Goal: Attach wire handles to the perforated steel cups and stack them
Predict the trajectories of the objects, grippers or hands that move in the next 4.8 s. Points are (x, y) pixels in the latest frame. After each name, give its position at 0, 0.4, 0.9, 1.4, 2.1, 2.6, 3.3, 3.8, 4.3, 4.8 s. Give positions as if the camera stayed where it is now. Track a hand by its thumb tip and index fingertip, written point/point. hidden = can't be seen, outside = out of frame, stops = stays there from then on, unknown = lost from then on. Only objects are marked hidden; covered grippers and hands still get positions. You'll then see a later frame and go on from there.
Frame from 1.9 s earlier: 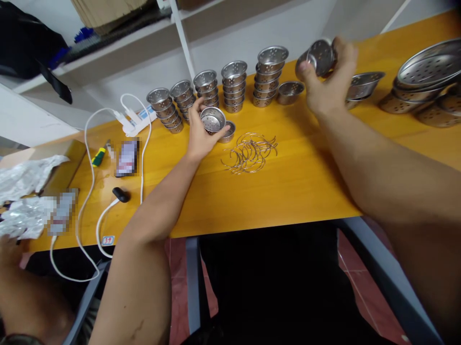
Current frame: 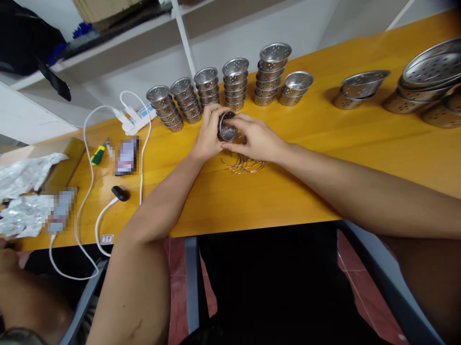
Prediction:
perforated steel cup: (228, 127) (227, 126) (229, 122) (231, 124) (212, 111) (244, 113) (303, 74) stops
left hand: (233, 139)/(227, 109) (232, 134)/(226, 111) (237, 139)/(229, 108) (234, 139)/(232, 108) (221, 124)/(205, 99) (235, 142)/(229, 107) (231, 140)/(218, 112) (234, 140)/(225, 115) (236, 142)/(229, 118) (236, 141)/(230, 116)
right hand: (220, 148)/(217, 127) (217, 146)/(219, 136) (227, 132)/(239, 131) (226, 134)/(248, 132) (238, 136)/(243, 133) (237, 129)/(240, 93) (285, 78)/(299, 63) (301, 65)/(323, 39) (224, 148)/(218, 130) (225, 136)/(233, 134)

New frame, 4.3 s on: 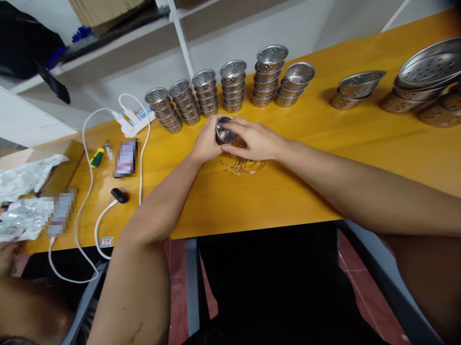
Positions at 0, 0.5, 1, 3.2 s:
perforated steel cup: (225, 131) (226, 128) (229, 129) (322, 50)
right hand: (223, 149)/(217, 131) (224, 137)/(232, 135) (228, 139)/(243, 137) (303, 64)/(334, 27)

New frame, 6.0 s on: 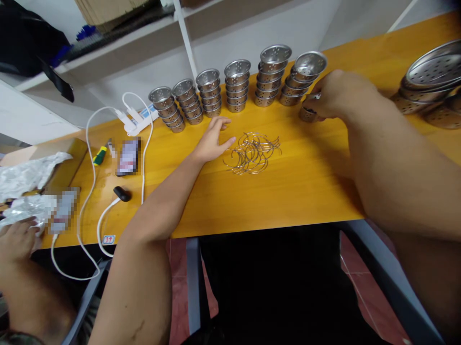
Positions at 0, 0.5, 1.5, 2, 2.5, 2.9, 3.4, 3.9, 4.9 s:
perforated steel cup: (314, 100) (284, 92) (229, 132) (227, 124) (228, 124) (228, 124) (227, 123) (217, 119) (327, 39)
left hand: (232, 139)/(231, 123) (235, 141)/(231, 121) (238, 147)/(232, 121) (232, 133)/(227, 120) (233, 135)/(231, 118) (232, 135)/(230, 120) (228, 132)/(227, 117) (217, 117)/(216, 115) (235, 139)/(233, 121)
right hand: (311, 108)/(312, 106) (278, 92)/(279, 93) (240, 147)/(237, 148) (240, 137)/(236, 139) (237, 140)/(238, 141) (236, 139)/(237, 138) (232, 137)/(235, 135) (238, 142)/(239, 139) (311, 61)/(341, 22)

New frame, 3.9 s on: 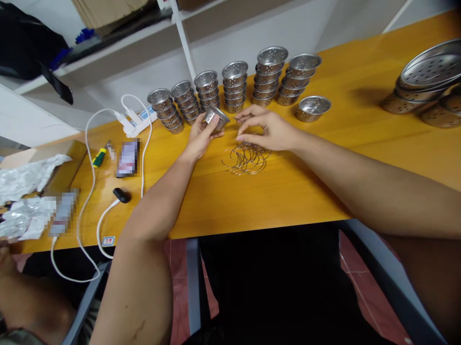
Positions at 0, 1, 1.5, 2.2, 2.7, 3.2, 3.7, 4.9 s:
perforated steel cup: (215, 120) (323, 41) (315, 47) (305, 52) stops
perforated steel cup: (313, 108) (313, 108) (313, 108) (313, 108) (313, 108) (303, 106) (235, 133) (232, 135)
left hand: (216, 118)/(215, 116) (234, 139)/(232, 122) (234, 140)/(232, 123) (234, 141)/(233, 127) (234, 141)/(233, 128) (234, 140)/(234, 128) (245, 149)/(237, 117) (239, 148)/(238, 120)
right hand: (236, 142)/(237, 139) (308, 62)/(337, 24) (305, 66)/(328, 32) (295, 68)/(300, 60) (305, 68)/(310, 44) (289, 122)/(294, 105) (231, 153)/(220, 116) (228, 137)/(249, 142)

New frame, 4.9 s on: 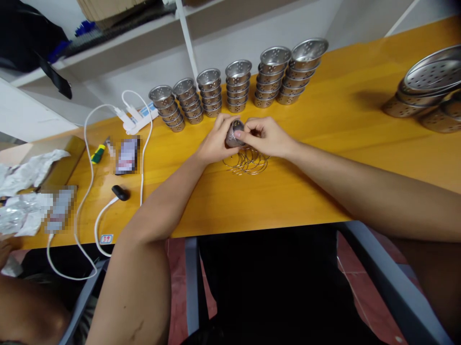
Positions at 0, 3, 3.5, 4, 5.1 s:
perforated steel cup: (235, 134) (219, 127) stops
perforated steel cup: hidden hidden hidden (337, 80) (231, 125)
perforated steel cup: hidden hidden hidden (313, 99) (276, 113)
left hand: (240, 147)/(240, 119) (222, 140)/(214, 117) (222, 139)/(214, 118) (245, 146)/(227, 99) (233, 137)/(227, 106)

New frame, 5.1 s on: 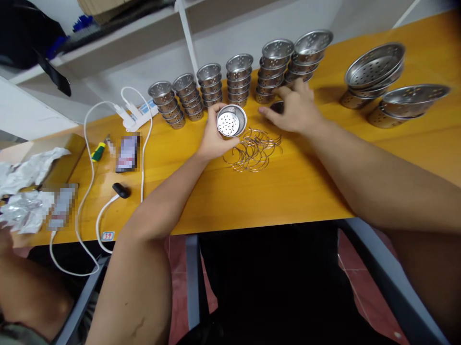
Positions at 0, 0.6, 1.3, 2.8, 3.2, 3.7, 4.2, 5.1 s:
perforated steel cup: (231, 122) (237, 130) (238, 126) (214, 113) (216, 116) (219, 115) (219, 115) hidden
perforated steel cup: (277, 108) (284, 111) (284, 111) (284, 111) (278, 112) (268, 102) (236, 122) (235, 119)
left hand: (233, 134)/(228, 101) (242, 145)/(242, 120) (244, 144)/(238, 114) (221, 123)/(205, 103) (225, 127)/(207, 106) (239, 136)/(231, 99) (243, 140)/(240, 102) (240, 136)/(236, 100)
right hand: (255, 109)/(270, 93) (242, 145)/(240, 146) (234, 143)/(231, 126) (237, 152)/(238, 144) (259, 118)/(263, 102) (254, 115)/(262, 116) (238, 136)/(237, 133) (241, 133)/(244, 129)

